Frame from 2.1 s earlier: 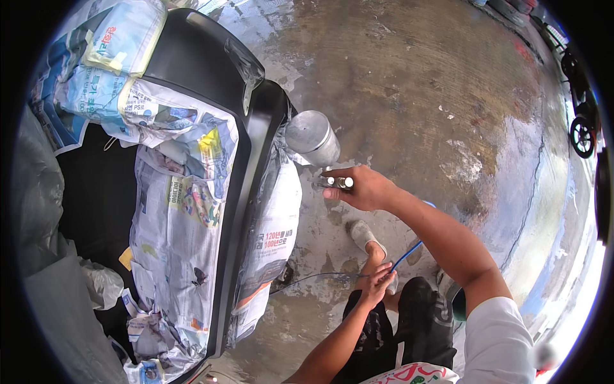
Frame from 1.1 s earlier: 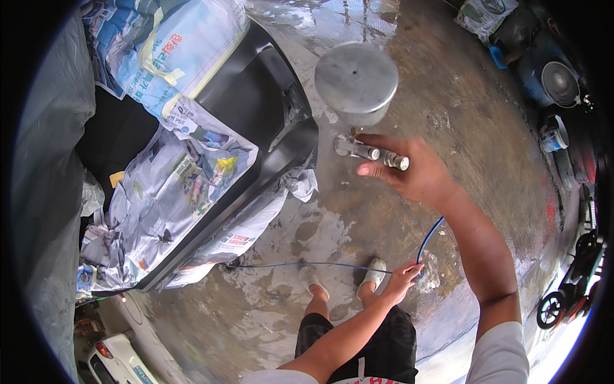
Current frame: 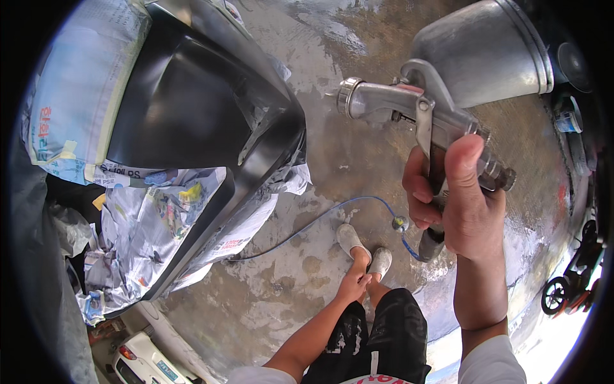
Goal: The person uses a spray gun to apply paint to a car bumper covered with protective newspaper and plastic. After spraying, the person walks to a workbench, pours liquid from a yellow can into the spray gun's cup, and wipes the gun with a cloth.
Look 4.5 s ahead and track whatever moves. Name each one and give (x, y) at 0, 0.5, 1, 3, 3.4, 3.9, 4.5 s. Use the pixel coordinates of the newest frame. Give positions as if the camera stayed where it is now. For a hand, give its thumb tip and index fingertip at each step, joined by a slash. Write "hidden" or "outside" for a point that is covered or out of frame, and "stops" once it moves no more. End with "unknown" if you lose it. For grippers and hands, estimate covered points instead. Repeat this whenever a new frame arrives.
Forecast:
silver spray gun with cup: (446, 110) (404, 103) (386, 139) (362, 57) (366, 42) (376, 46) (387, 23)
blue air hose: (341, 204) (324, 170) (335, 170) (365, 109) (371, 120) (373, 124) (355, 132)
left hand: (369, 275)/(367, 280) (356, 261)/(355, 261) (395, 213)/(398, 210) (399, 83)/(401, 81) (397, 69)/(397, 67) (404, 68)/(403, 63) (403, 81)/(395, 78)
right hand: (478, 133)/(410, 108) (395, 116)/(384, 131) (384, 157)/(376, 155) (372, 65)/(366, 72) (373, 49)/(373, 58) (393, 57)/(376, 59) (406, 32)/(385, 36)

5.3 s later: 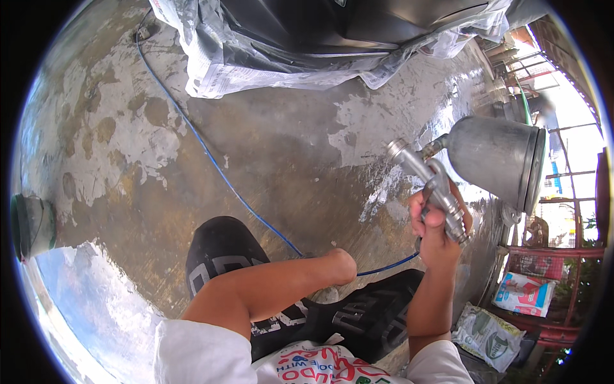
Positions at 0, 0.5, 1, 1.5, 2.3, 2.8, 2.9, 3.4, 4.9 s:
silver spray gun with cup: (456, 178) (495, 148) (490, 137) (536, 160) hidden hidden hidden hidden (548, 142)
blue air hose: (240, 199) (244, 205) (244, 206) (253, 193) (306, 208) (300, 215) (297, 215) (294, 218) (295, 230)
left hand: (332, 281)/(335, 279) (330, 282)/(335, 279) (336, 281)/(340, 280) (346, 267)/(353, 259) (353, 250)/(341, 243) (354, 256)/(343, 247) (352, 256)/(341, 247) (352, 261)/(340, 253) (342, 266)/(340, 259)
right hand: (433, 217)/(432, 166) (500, 157)/(462, 171) (510, 165)/(461, 171) (547, 200)/(514, 165) unknown

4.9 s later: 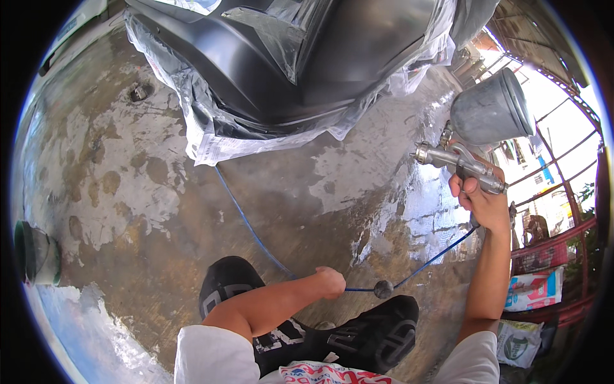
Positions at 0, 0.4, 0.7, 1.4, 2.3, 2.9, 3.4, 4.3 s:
silver spray gun with cup: (470, 144) (526, 131) (450, 163) outside hidden (574, 292) (573, 230) (530, 126)
blue air hose: (286, 271) (292, 275) (299, 285) outside outside (485, 380) (576, 244) hidden
left hand: (331, 297)/(330, 292) (329, 298)/(333, 292) (335, 310)/(332, 305) unknown
right hand: (472, 174)/(458, 147) (510, 126)/(493, 140) (432, 196)/(428, 164) unknown

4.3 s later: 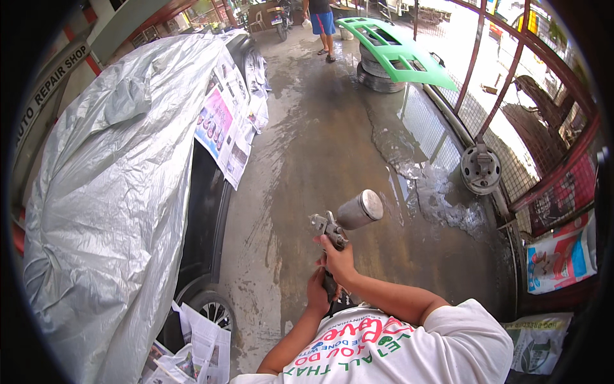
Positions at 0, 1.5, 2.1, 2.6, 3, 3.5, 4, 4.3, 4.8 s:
silver spray gun with cup: (341, 223) (323, 40) (299, 27) (274, 29) (263, 25) (264, 31) (251, 40) (252, 36) (261, 28)
blue air hose: hidden hidden (307, 38) (287, 40) (284, 58) (292, 63) (280, 68) (274, 68) (274, 61)
left hand: (324, 267)/(334, 274) (322, 60)/(324, 63) (303, 41)/(305, 42) (281, 47)/(287, 48) (276, 63)/(283, 66) (292, 62)/(297, 63) (296, 63)/(301, 62) (291, 64)/(295, 64) (285, 60)/(289, 61)
right hand: (326, 236)/(325, 233) (321, 41)/(319, 46) (297, 27)/(297, 32) (272, 30)/(273, 33) (261, 25)/(262, 28) (262, 33)/(264, 36) (253, 39)/(252, 42) (254, 36)/(253, 40) (260, 29)/(261, 32)

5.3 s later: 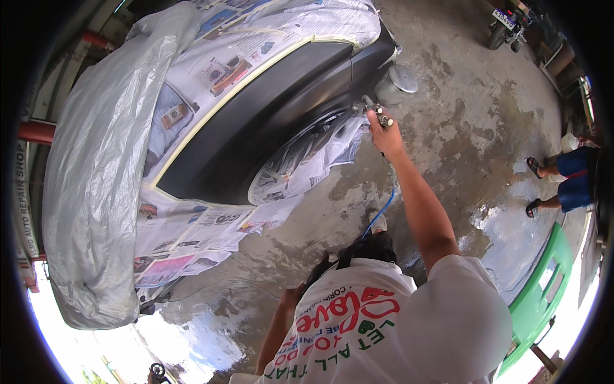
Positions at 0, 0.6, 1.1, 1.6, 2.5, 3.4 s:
silver spray gun with cup: (386, 98) (262, 188) (381, 119) (319, 171) (420, 110) (406, 95)
blue air hose: (381, 211) (225, 296) (370, 226) (245, 283) (384, 217) (388, 205)
left hand: (305, 287)/(300, 296) (282, 306)/(281, 314) (289, 292)/(287, 304) (291, 298)/(288, 309) (306, 266)/(298, 278) (320, 261)/(310, 271)
right hand: (367, 112)/(367, 118) (257, 211)/(263, 200) (357, 135)/(361, 136) (305, 193)/(310, 179) (403, 117)/(402, 124) (401, 103)/(400, 114)

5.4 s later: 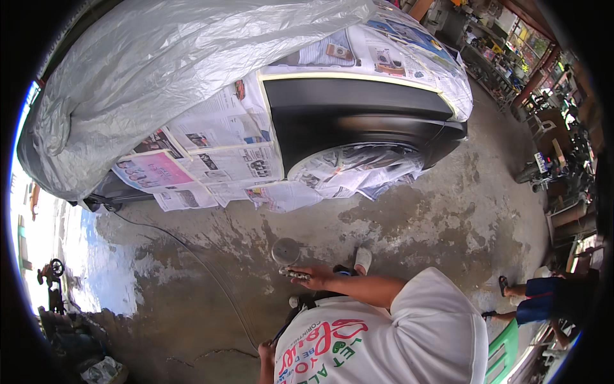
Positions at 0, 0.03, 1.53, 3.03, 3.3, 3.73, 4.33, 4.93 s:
silver spray gun with cup: (289, 263) (283, 262) (78, 271) (50, 251) (46, 245) (46, 236) (50, 184) (55, 163)
blue air hose: (211, 274) (212, 274) (117, 314) (54, 256) (49, 248) (49, 239) (47, 200) (51, 175)
left hand: (276, 337)/(272, 337) (272, 342)/(269, 342) (123, 332)/(126, 330) (51, 253)/(52, 255) (47, 247)/(48, 249) (47, 237)/(48, 239) (49, 190)/(49, 192) (53, 167)/(53, 169)
right hand: (295, 280)/(290, 267) (286, 282)/(281, 269) (78, 281)/(82, 281) (65, 237)/(67, 237) (65, 235)/(67, 236) (60, 220)/(63, 222) (60, 195)/(62, 194) (58, 167)/(60, 167)

